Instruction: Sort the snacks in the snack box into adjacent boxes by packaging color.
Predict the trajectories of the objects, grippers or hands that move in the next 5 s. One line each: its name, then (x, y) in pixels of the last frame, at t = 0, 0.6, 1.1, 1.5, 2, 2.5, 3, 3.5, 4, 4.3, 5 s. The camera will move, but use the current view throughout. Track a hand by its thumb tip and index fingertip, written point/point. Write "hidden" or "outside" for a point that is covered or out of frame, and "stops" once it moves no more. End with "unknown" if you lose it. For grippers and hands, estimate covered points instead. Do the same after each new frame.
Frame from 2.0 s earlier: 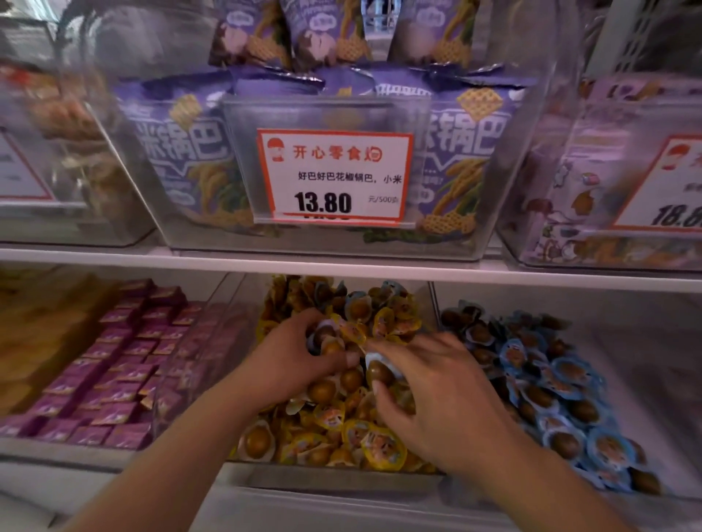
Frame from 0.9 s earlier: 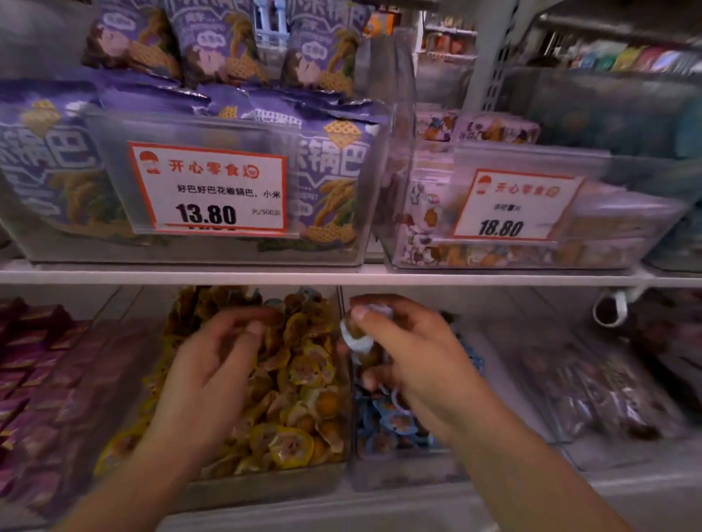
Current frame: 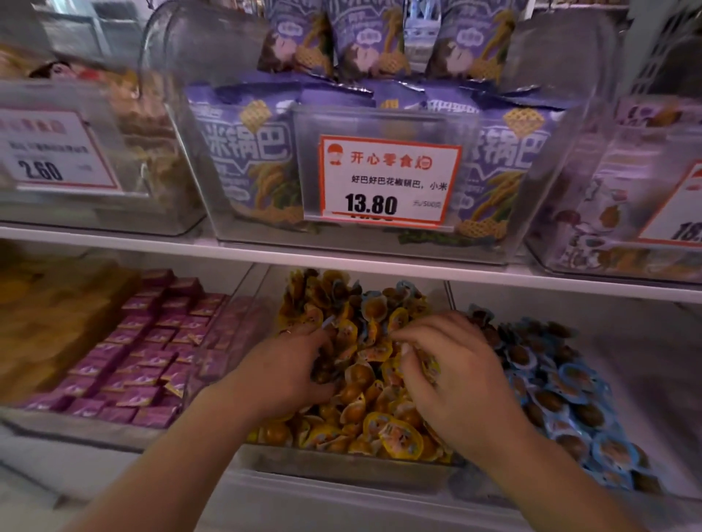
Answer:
blue-wrapped egg snack: hidden hidden (351, 304) (418, 330) (545, 360) hidden hidden hidden hidden hidden hidden
handful of blue-wrapped egg snacks: hidden hidden hidden hidden hidden hidden hidden hidden (350, 332) (337, 370) (303, 374)
left hand: (337, 384)/(332, 352) (315, 368)/(321, 352) (313, 366)/(321, 359) (401, 330)/(413, 324) (473, 350)/(455, 310) (410, 374)/(415, 340) (331, 319)/(320, 312) (401, 329)/(370, 292) (370, 328)/(356, 327) (355, 367)/(354, 356) (311, 361)/(295, 289)
right hand: (406, 348)/(393, 340) (324, 348)/(322, 323) (343, 316)/(343, 308) (417, 326)/(376, 332) (528, 319)/(524, 323) (452, 333)/(445, 295) (425, 359)/(409, 334) (428, 361)/(409, 336) (425, 361)/(408, 337) (400, 366)/(394, 307) (346, 386)/(333, 372)

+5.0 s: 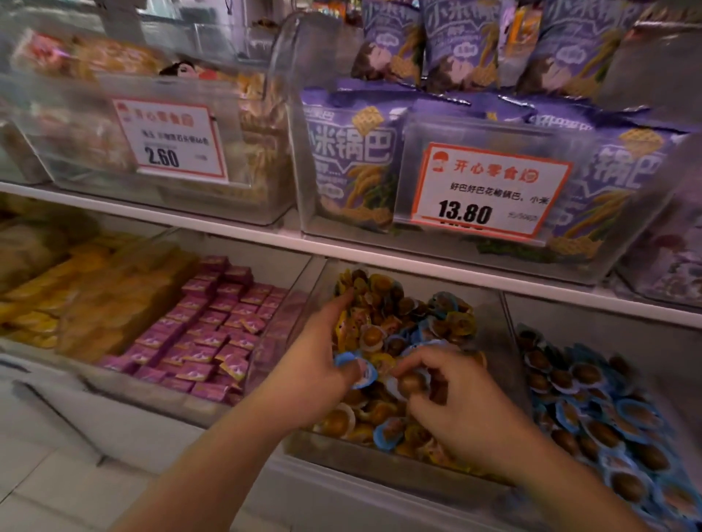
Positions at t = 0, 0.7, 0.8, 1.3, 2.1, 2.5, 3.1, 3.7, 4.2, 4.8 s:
handful of blue-wrapped egg snacks: (354, 371) (422, 370) (461, 364) (578, 386) hidden hidden hidden hidden hidden hidden
blue-wrapped egg snack: hidden hidden hidden hidden hidden hidden (435, 337) (420, 333) (463, 364) (576, 394)
left hand: (363, 359)/(353, 287) (395, 319)/(419, 307) (442, 326)/(474, 322) (586, 381)/(575, 312) (424, 384)/(406, 369) (359, 331)/(357, 311) (385, 334)/(399, 309) (374, 373)/(362, 352) (410, 301)/(421, 314) (616, 411)/(632, 328)
right hand: (400, 387)/(387, 372) (443, 349)/(413, 345) (460, 342)/(419, 335) (576, 355)/(537, 355) (515, 355)/(496, 336) (480, 359)/(464, 347) (448, 376)/(434, 349) (417, 372)/(407, 359) (461, 356)/(457, 344) (570, 348)/(534, 335)

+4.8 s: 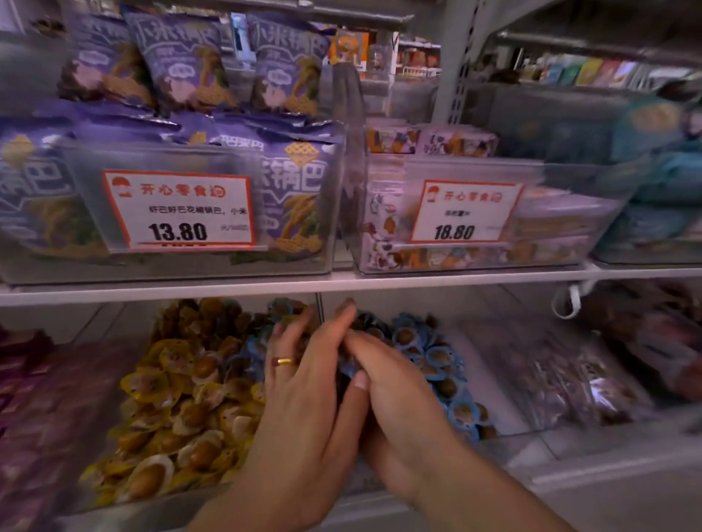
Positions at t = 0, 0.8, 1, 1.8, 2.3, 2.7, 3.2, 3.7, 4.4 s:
handful of blue-wrapped egg snacks: hidden hidden hidden hidden hidden hidden (264, 346) (274, 331) (227, 386)
left hand: (358, 374)/(357, 303) (322, 414)/(320, 383) (288, 417)/(285, 385) (295, 399)/(275, 341) (266, 390)/(272, 353) (300, 406)/(297, 337) (273, 386)/(273, 375) (253, 331)/(260, 327) (210, 347)/(226, 330)
right hand: (341, 329)/(314, 325) (370, 339)/(364, 314) (303, 369)/(300, 326) (311, 371)/(298, 329) (309, 371)/(296, 328) (308, 372)/(296, 330) (309, 375)/(297, 330) (324, 337)/(318, 309) (234, 357)/(202, 369)

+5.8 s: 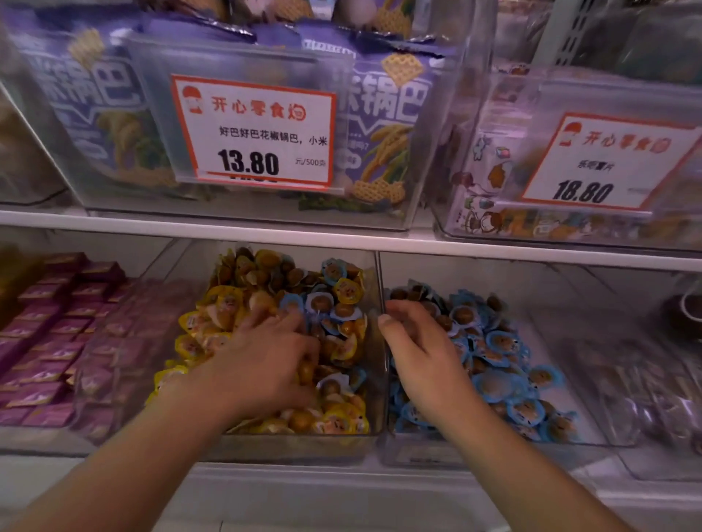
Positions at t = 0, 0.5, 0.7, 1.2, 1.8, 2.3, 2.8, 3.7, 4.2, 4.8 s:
handful of blue-wrapped egg snacks: hidden hidden hidden hidden (339, 347) (270, 308) (273, 323) (409, 329) hidden hidden
left hand: (318, 397)/(316, 364) (354, 403)/(353, 362) (369, 395)/(366, 328) (354, 416)/(367, 369) (356, 380)/(360, 354) (277, 293)/(279, 283) (257, 309)/(265, 277) (371, 332)/(370, 270) (344, 333)/(328, 351) (330, 400)/(327, 379)
right hand: (382, 315)/(378, 304) (380, 313)/(379, 303) (380, 315)/(377, 305) (380, 314)/(378, 306) (378, 314)/(374, 305) (296, 301)/(253, 306) (280, 314)/(262, 309) (399, 308)/(395, 297) (439, 285)/(434, 259) (376, 322)/(360, 304)

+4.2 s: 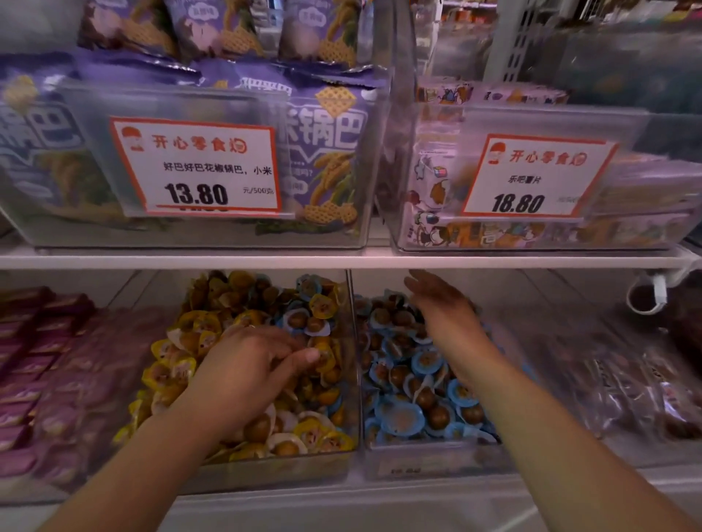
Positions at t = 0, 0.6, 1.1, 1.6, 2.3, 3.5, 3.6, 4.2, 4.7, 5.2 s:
handful of blue-wrapped egg snacks: hidden hidden hidden hidden hidden (263, 368) (280, 371) (381, 334) stops
handful of yellow-wrapped egg snacks: hidden hidden hidden hidden (249, 340) (219, 357) (247, 363) hidden hidden hidden
left hand: (317, 350)/(304, 369) (309, 419)/(306, 398) (326, 444)/(322, 409) (340, 451)/(341, 396) (279, 320)/(280, 320) (243, 351)/(243, 304) (276, 356)/(277, 306) (301, 329)/(301, 295) (295, 339)/(297, 322) (304, 339)/(301, 337)
right hand: (410, 294)/(404, 269) (347, 336)/(332, 320) (348, 337)/(334, 317) (345, 336)/(332, 318) (346, 324)/(335, 309) (254, 338)/(231, 332) (261, 328)/(235, 324) (371, 310)/(367, 321) (373, 318)/(366, 325) (373, 318)/(366, 324)

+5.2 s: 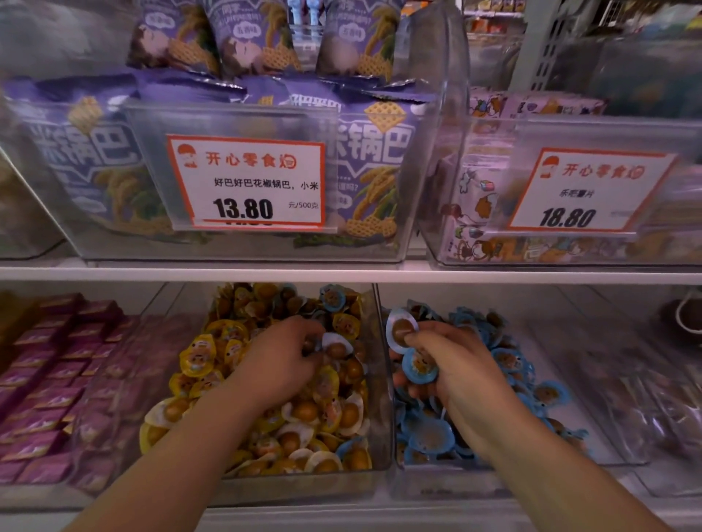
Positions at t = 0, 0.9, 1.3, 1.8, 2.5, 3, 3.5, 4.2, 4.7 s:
handful of blue-wrapped egg snacks: (411, 349) (466, 386) hidden hidden hidden hidden hidden hidden hidden
handful of blue-wrapped egg snacks: hidden hidden (321, 349) (321, 349) (333, 347) (330, 355) (286, 331) (242, 339) (230, 335)
left hand: (329, 350)/(326, 348) (433, 385)/(431, 310) (320, 367)/(327, 357) (305, 351)/(302, 338) (342, 362)/(336, 315) (339, 373)/(342, 344) (295, 332)/(291, 318) (259, 344)/(268, 327) (253, 339)/(252, 319)
right hand: (404, 332)/(397, 337) (436, 346)/(422, 348) (507, 299)/(487, 316) (365, 361)/(352, 339) (363, 366)/(351, 342) (361, 366)/(349, 341) (365, 355)/(354, 334) (302, 346)/(288, 337) (297, 335)/(273, 342)

